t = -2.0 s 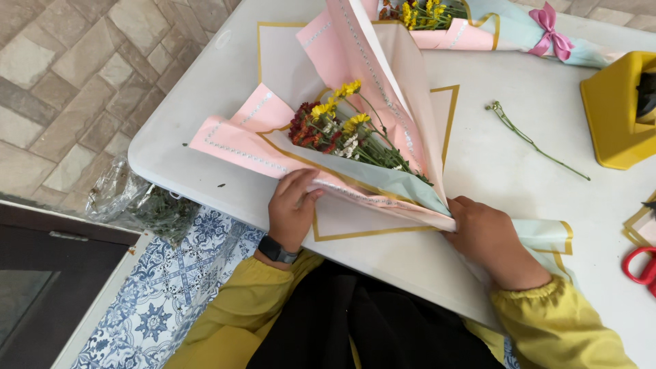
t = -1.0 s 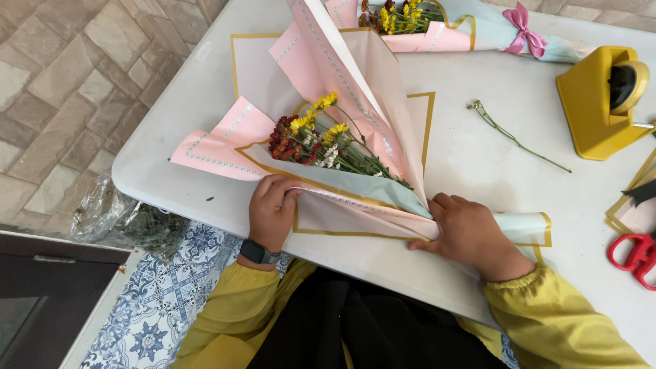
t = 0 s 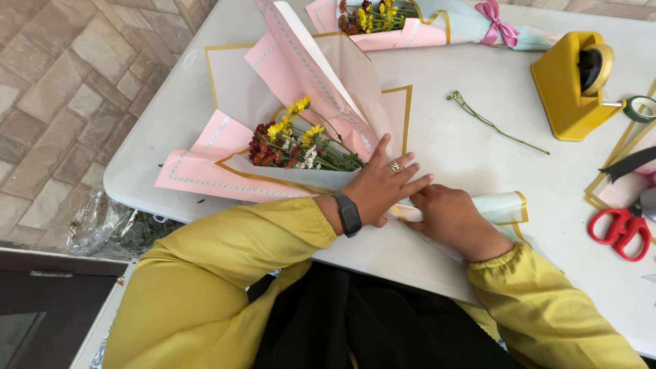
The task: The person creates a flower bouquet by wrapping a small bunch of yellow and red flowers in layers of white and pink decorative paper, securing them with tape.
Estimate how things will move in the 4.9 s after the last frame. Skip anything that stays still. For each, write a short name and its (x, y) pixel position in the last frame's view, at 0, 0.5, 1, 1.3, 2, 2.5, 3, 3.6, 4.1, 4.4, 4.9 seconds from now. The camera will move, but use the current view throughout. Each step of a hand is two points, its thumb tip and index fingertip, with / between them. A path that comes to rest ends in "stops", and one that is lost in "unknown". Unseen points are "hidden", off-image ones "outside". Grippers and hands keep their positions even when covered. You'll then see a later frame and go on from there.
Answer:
paper-wrapped bouquet of yellow and red flowers: (320, 154) (334, 149) (342, 140) (339, 142) (334, 145) (336, 144) (334, 142) (338, 140) (340, 142) (338, 138) (337, 138)
left hand: (385, 221)/(432, 180) (356, 212)/(378, 213) (338, 227)/(336, 193) (406, 225)/(418, 206) (412, 220)/(432, 158) (406, 223)/(408, 175) (409, 212)/(414, 179) (413, 199)/(418, 184) (416, 177)/(414, 174) (411, 172)/(409, 171) (412, 166)/(411, 162)
right hand: (409, 222)/(414, 203) (418, 222)/(420, 199) (420, 217)/(420, 190) (423, 215)/(419, 193) (414, 213)/(424, 190) (415, 215)/(424, 186) (436, 224)/(436, 189) (472, 230)/(473, 207) (405, 242)/(426, 173) (413, 213)/(428, 169) (428, 191)/(430, 174)

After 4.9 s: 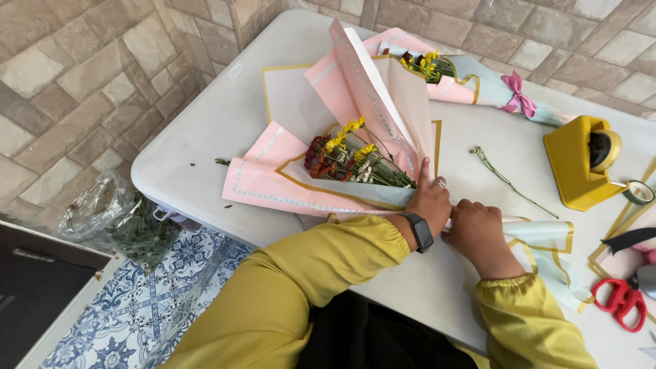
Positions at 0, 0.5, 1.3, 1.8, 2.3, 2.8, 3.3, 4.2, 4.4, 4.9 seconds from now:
paper-wrapped bouquet of yellow and red flowers: (371, 168) (373, 167) (385, 160) (385, 163) stops
right hand: (450, 234)/(453, 218) (457, 234)/(458, 214) (458, 231)/(466, 223) (464, 236)/(470, 227) (457, 238)/(463, 228) (506, 277)/(527, 242) (440, 238)/(456, 213) (579, 191)/(602, 190) (588, 176)/(600, 186) (634, 176)/(616, 180)

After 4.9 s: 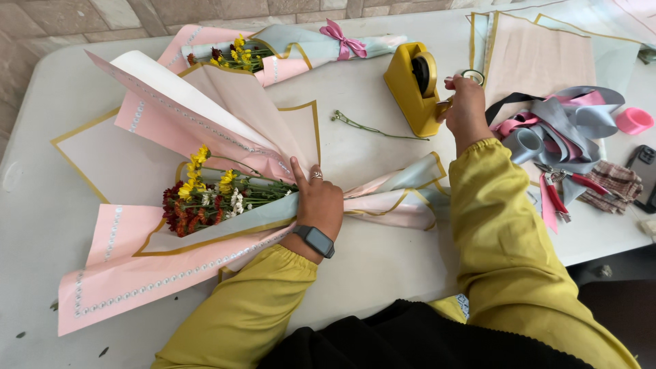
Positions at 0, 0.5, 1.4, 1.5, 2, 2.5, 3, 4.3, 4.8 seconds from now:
strip of clear tape: (443, 90) (444, 109) (446, 156) (443, 155) (469, 157) (349, 204) (345, 202) (345, 214) (345, 209)
right hand: (457, 76)/(448, 85) (466, 98)/(454, 105) (449, 145)/(446, 156) (444, 144)/(442, 154) (472, 155)/(481, 163) (359, 220)/(362, 217) (348, 225)/(352, 214) (342, 250)/(350, 203) (348, 213)/(356, 204)

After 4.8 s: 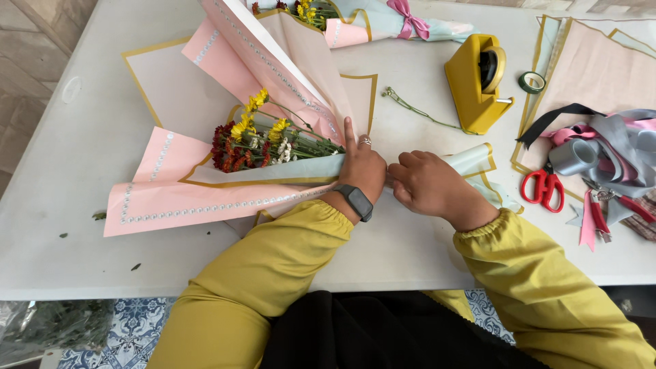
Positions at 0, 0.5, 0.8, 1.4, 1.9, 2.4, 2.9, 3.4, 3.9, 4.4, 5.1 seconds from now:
strip of clear tape: (388, 182) (391, 177) (391, 176) (392, 176) (392, 173) (393, 172) (391, 179) (391, 177) (391, 173) (397, 165) (392, 168)
left hand: (375, 169)/(370, 168) (375, 168)/(370, 169) (374, 167)/(370, 168) (373, 168)/(369, 169) (372, 169)/(370, 170) (374, 169)/(370, 171) (376, 170)/(372, 171) (375, 171)/(371, 171) (372, 164)/(370, 167) (378, 152)/(376, 155) (376, 149)/(376, 151)
right hand: (392, 186)/(399, 180) (392, 187)/(391, 175) (400, 178)/(396, 172) (404, 179)/(397, 173) (405, 181)/(396, 172) (403, 177)/(403, 173) (396, 167)/(397, 163) (391, 169)/(396, 152) (389, 188)/(403, 179) (393, 176)/(398, 178) (377, 189)/(388, 193)

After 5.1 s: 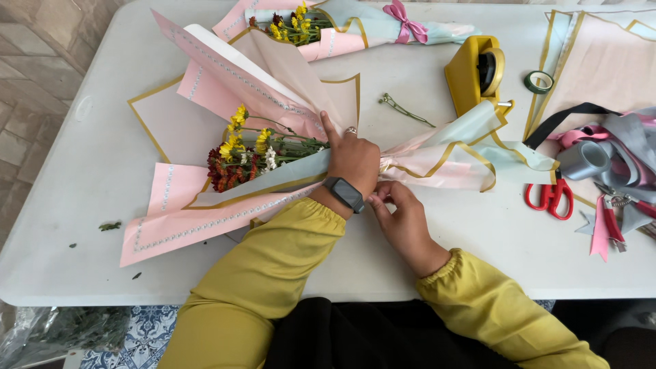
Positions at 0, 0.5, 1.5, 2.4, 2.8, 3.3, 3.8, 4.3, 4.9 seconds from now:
paper-wrapped bouquet of yellow and red flowers: (285, 150) (280, 152) (283, 154) (288, 151) (289, 150) (289, 152) (294, 148) (298, 148) (298, 158)
strip of clear tape: (382, 177) (380, 172) (382, 169) (386, 172) (389, 167) (391, 171) (394, 175) (398, 176) hidden
left hand: (365, 159)/(366, 160) (366, 150)/(366, 151) (367, 158)/(370, 159) (391, 200)/(372, 163) (407, 184)/(376, 162) (411, 190)/(378, 166) (393, 199)/(380, 167) (395, 194)/(384, 167) (384, 177)/(381, 178)
right hand: (368, 199)/(379, 202) (390, 178)/(377, 188) (377, 183)/(375, 187) (363, 172)/(369, 169) (374, 179)/(379, 167) (376, 184)/(380, 169) (411, 183)/(395, 173) (407, 175)/(397, 175) (392, 205)/(395, 168)

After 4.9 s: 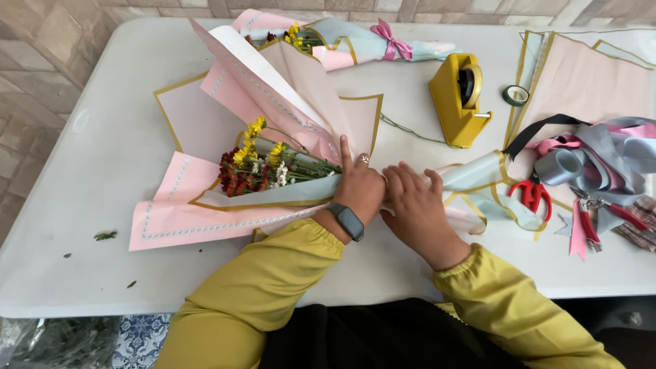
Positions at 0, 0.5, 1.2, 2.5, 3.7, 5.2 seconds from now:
strip of clear tape: hidden hidden hidden (479, 139) (387, 201) (392, 193)
right hand: (384, 212)/(387, 177) (382, 210)/(387, 193) (491, 97)/(495, 114) (488, 129)/(484, 137) (391, 206)/(388, 206) (391, 198)/(388, 184)

